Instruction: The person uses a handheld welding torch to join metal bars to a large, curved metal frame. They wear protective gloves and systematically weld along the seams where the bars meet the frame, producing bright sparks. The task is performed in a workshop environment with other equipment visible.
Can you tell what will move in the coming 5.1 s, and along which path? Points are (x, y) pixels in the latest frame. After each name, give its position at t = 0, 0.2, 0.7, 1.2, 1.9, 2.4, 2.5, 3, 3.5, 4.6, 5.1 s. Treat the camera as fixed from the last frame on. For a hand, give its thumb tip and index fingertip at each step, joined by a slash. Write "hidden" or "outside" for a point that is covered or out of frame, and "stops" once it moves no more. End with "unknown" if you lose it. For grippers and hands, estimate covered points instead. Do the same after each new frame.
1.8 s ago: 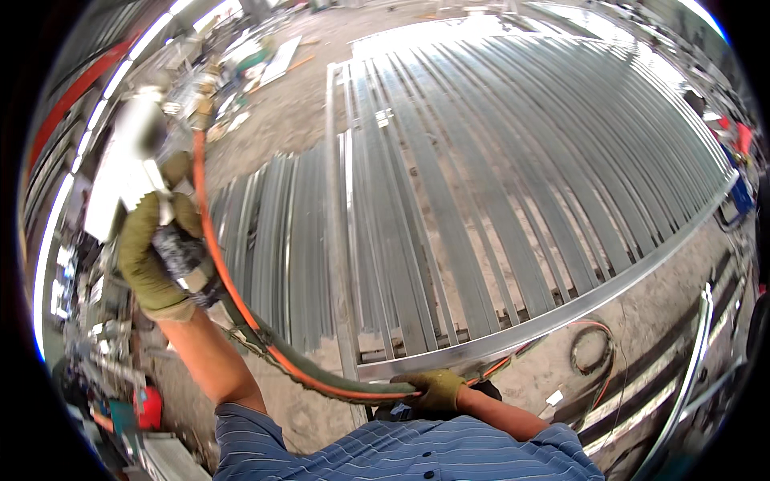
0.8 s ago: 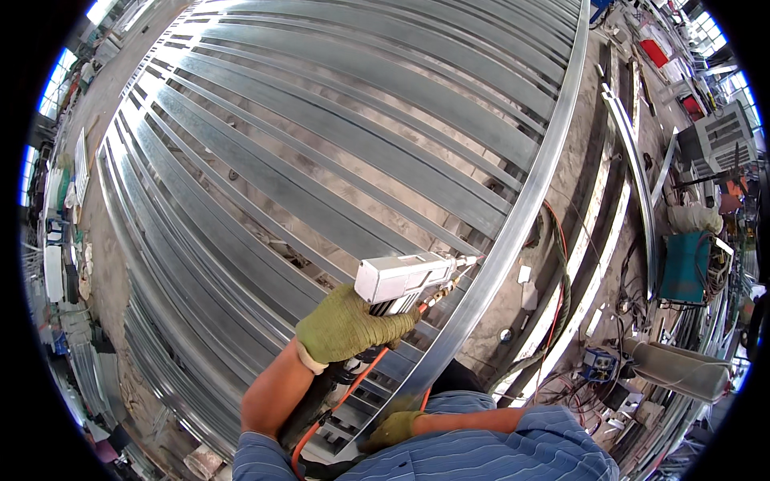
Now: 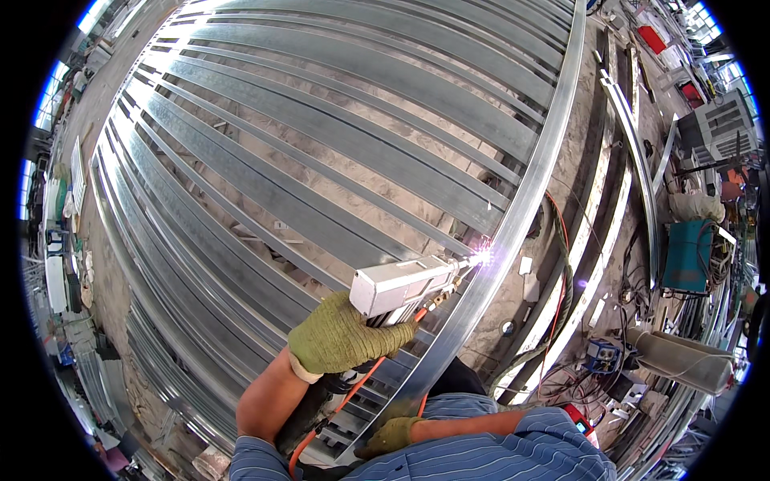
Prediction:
silver handheld welding torch: (401, 289) (401, 288) (402, 289) (402, 292) (400, 298) (383, 304) (366, 308) (381, 322) (381, 323) (383, 332) (383, 335)
left hand: (416, 330)/(406, 291) (418, 328)/(406, 290) (419, 332)/(408, 292) (419, 334)/(408, 294) (412, 339)/(403, 301) (403, 354)/(397, 308) (386, 361)/(379, 305) (396, 367)/(391, 328) (394, 365)/(392, 327) (394, 371)/(388, 332) (391, 372)/(388, 333)

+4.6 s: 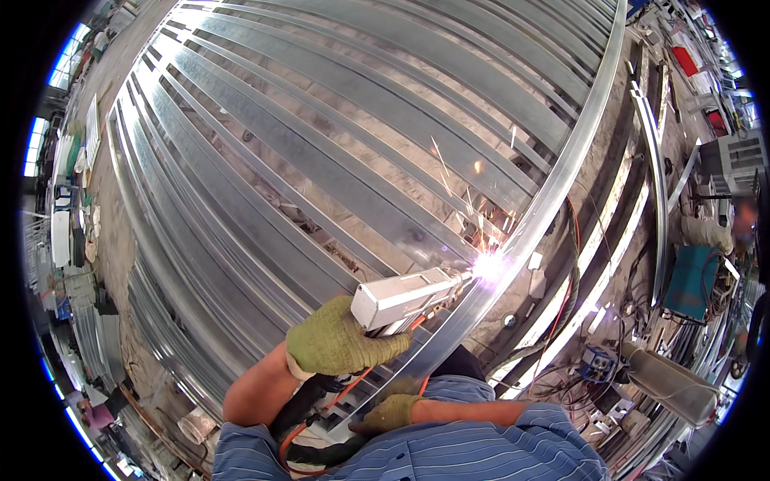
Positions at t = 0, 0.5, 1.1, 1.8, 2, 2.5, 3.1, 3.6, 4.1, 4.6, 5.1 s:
silver handheld welding torch: (402, 301) (401, 304) (405, 310) (398, 317) (397, 319) (393, 327) (393, 332) (389, 337) (384, 340) (297, 336) (351, 339)
green sleeved welding cable with orange hose: (307, 455) (311, 455) (315, 454) (313, 455) (313, 455) (314, 457) (316, 459) (316, 461) (317, 462) (297, 462) (289, 464)
left hand: (410, 342)/(406, 302) (406, 343)/(405, 303) (405, 355)/(401, 311) (402, 354)/(399, 317) (397, 357)/(396, 326) (390, 364)/(399, 333) (373, 358)/(388, 333) (369, 365)/(383, 337) (386, 381)/(391, 348) (313, 394)/(303, 345) (355, 381)/(357, 338)
right hand: (371, 431)/(352, 427) (374, 429)/(354, 426) (375, 430)/(366, 427) (374, 430)/(360, 427) (374, 430)/(357, 427) (373, 431)/(364, 427) (372, 430)/(366, 427) (372, 430)/(363, 425) (372, 428)/(363, 424) (365, 439)/(357, 431) (351, 451)/(349, 439)

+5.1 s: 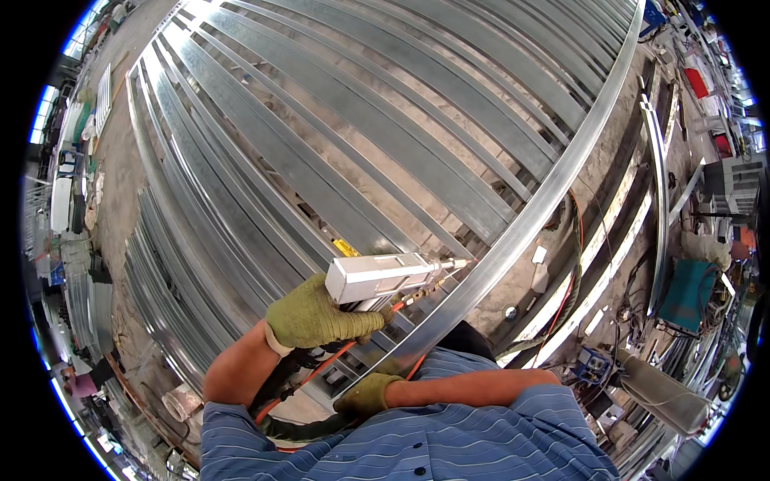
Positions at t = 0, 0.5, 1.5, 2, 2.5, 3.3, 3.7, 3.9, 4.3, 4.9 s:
silver handheld welding torch: (380, 279) (389, 279) (393, 283) (392, 288) (390, 293) (388, 297) (395, 299) (404, 302) (347, 305) (370, 306)
left hand: (382, 324)/(385, 281) (395, 323)/(393, 280) (399, 324)/(398, 287) (395, 328)/(397, 292) (392, 330)/(395, 294) (390, 335)/(394, 299) (394, 339)/(394, 305) (398, 340)/(398, 307) (350, 356)/(363, 308) (374, 348)/(375, 309)

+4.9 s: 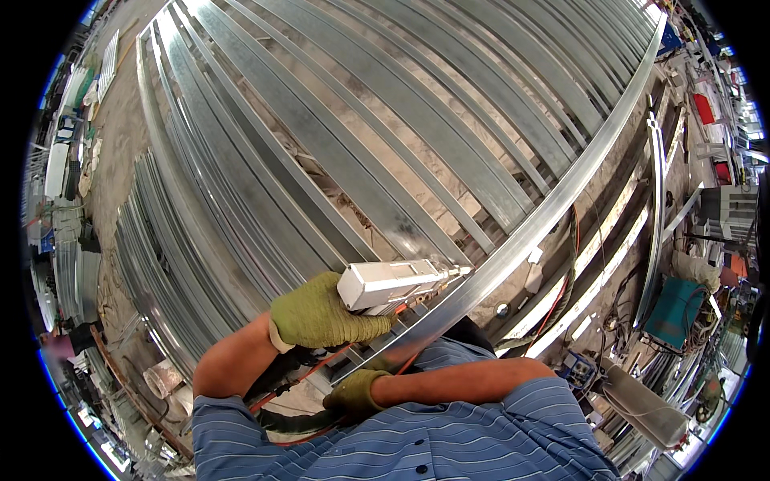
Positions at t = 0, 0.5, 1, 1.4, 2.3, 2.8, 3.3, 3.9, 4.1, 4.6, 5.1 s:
silver handheld welding torch: (389, 285) (393, 288) (393, 291) (391, 295) (388, 302) (385, 306) (381, 310) (377, 312) (374, 314) (370, 320) (366, 323)
left hand: (391, 329)/(392, 289) (393, 328)/(396, 293) (396, 333)/(396, 295) (395, 335)/(396, 297) (385, 345)/(384, 302) (386, 347)/(381, 310) (377, 354)/(379, 312) (375, 356)/(381, 309) (369, 357)/(378, 312) (374, 360)/(378, 323) (365, 361)/(371, 327)

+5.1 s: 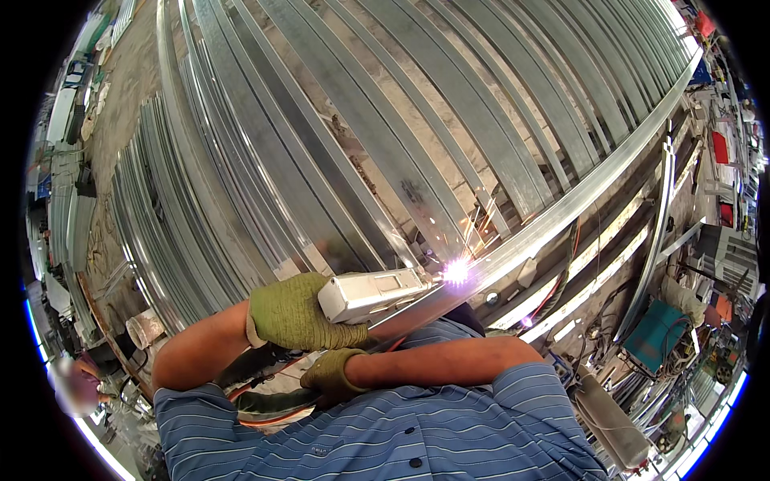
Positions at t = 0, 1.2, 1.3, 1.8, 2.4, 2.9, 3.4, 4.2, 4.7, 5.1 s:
silver handheld welding torch: (371, 295) (226, 307) (181, 336) outside outside hidden (84, 387) (335, 282) (350, 278) (356, 278)
green sleeved welding cable with orange hose: (266, 403) (272, 415) (276, 425) (312, 458) outside outside (246, 476) (239, 405) (234, 399) (234, 398)
left hand: (367, 335)/(375, 299) (257, 360)/(243, 315) (231, 381)/(201, 330) outside outside unknown
right hand: (324, 406)/(319, 391) (338, 395)/(331, 381) (344, 393)/(337, 380) (360, 381)/(342, 371) (410, 393)/(386, 379) (354, 439)/(345, 424) (314, 438)/(302, 419) (304, 422)/(303, 398) (300, 418)/(297, 393) (297, 418)/(297, 393)

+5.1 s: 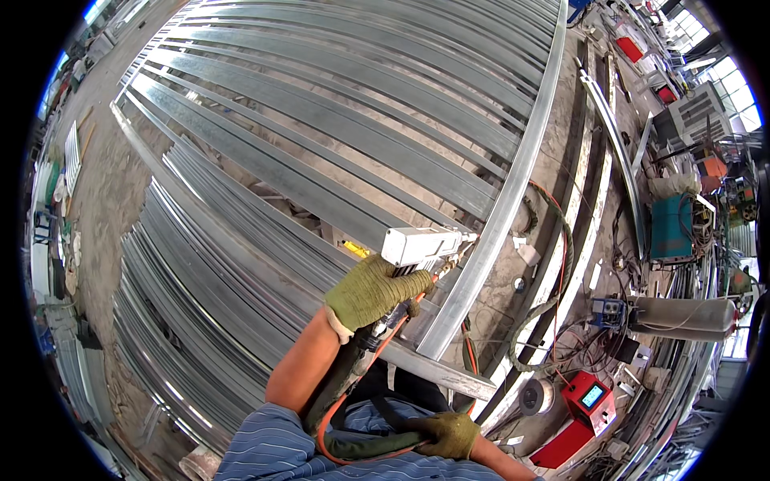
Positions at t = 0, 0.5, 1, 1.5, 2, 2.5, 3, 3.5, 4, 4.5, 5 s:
silver handheld welding torch: (417, 247) (420, 247) (419, 250) (418, 253) (415, 260) (395, 273) (396, 278) (404, 273) (407, 271) (407, 275) (406, 280)
green sleeved welding cable with orange hose: (345, 450) (344, 449) (344, 450) (343, 451) (343, 454) (335, 459) stops
left hand: (430, 283)/(431, 265) (435, 279)/(433, 270) (431, 285)/(432, 264) (431, 289)/(430, 260) (432, 292)/(431, 270) (410, 311)/(407, 282) (409, 313)/(409, 284) (414, 311)/(416, 287) (417, 310)/(418, 288) (416, 311)/(418, 290) (413, 316)/(414, 297)
right hand: (417, 449)/(404, 426) (414, 449)/(402, 426) (414, 449)/(399, 426) (413, 449)/(399, 427) (414, 450)/(399, 427) (411, 450)/(398, 429) (406, 455)/(388, 432) (404, 456)/(385, 431) stops

